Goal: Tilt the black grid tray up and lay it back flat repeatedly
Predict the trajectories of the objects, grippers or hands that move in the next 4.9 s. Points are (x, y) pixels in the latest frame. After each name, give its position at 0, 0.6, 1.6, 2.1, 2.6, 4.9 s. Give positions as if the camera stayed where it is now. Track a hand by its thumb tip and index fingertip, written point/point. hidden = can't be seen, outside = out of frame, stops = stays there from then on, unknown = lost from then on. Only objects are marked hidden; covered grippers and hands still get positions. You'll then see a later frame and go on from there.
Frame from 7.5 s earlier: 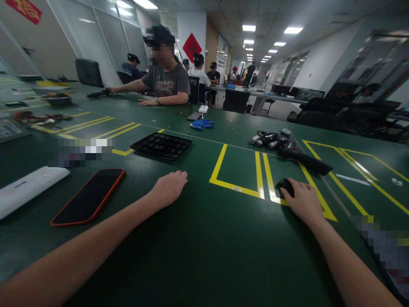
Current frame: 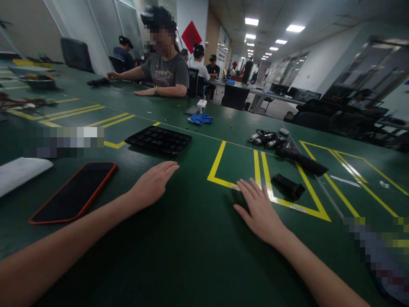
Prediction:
black grid tray: (158, 141) (158, 141) (158, 141) (162, 141) (212, 158) hidden
black plastic mounting bracket: (288, 186) (288, 186) (288, 186) (284, 183) (253, 182) hidden
left hand: (163, 177)/(179, 167) (194, 231)/(207, 204) (143, 175)/(148, 177) (160, 133)/(156, 139) (195, 157)/(189, 156) (214, 184)/(213, 189)
right hand: (237, 204)/(237, 183) (277, 181)/(283, 169) (278, 184)/(283, 176) (278, 184)/(283, 175) (255, 187)/(255, 175) unknown

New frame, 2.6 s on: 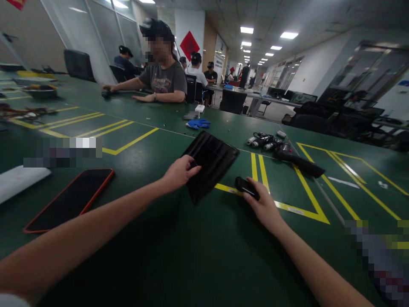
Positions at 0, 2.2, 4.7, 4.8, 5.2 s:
black grid tray: (208, 164) hidden (235, 208) (217, 184) (153, 150)
black plastic mounting bracket: (247, 188) hidden hidden hidden (278, 184)
left hand: (192, 164)/(186, 162) (209, 190)/(208, 195) (211, 207)/(209, 193) (200, 184)/(195, 174) (160, 150)/(147, 159)

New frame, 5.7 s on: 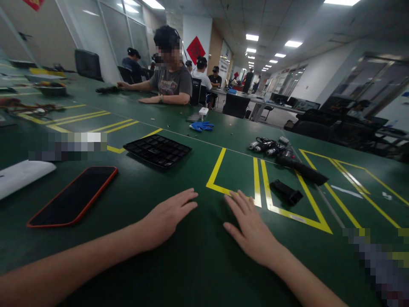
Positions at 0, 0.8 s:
left hand: (176, 211)/(198, 203) outside/(230, 303)
right hand: (228, 223)/(226, 196) (276, 191)/(280, 182)

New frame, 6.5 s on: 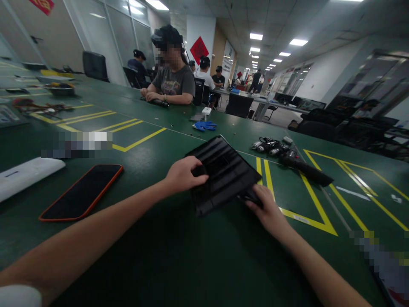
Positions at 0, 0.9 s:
black grid tray: (220, 173) (164, 149)
left hand: (205, 177)/(200, 169) (171, 191)/(187, 181)

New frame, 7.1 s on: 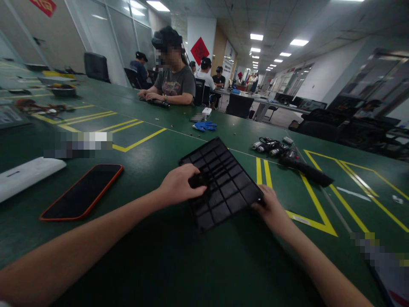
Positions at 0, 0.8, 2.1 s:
black grid tray: (219, 182) (170, 161) (170, 161)
black plastic mounting bracket: (259, 202) (285, 194) (280, 191)
left hand: (203, 187)/(199, 177) (195, 216)/(215, 201) (189, 240)/(210, 233)
right hand: (252, 198)/(247, 183) (226, 227)/(226, 201) (277, 191)/(281, 184)

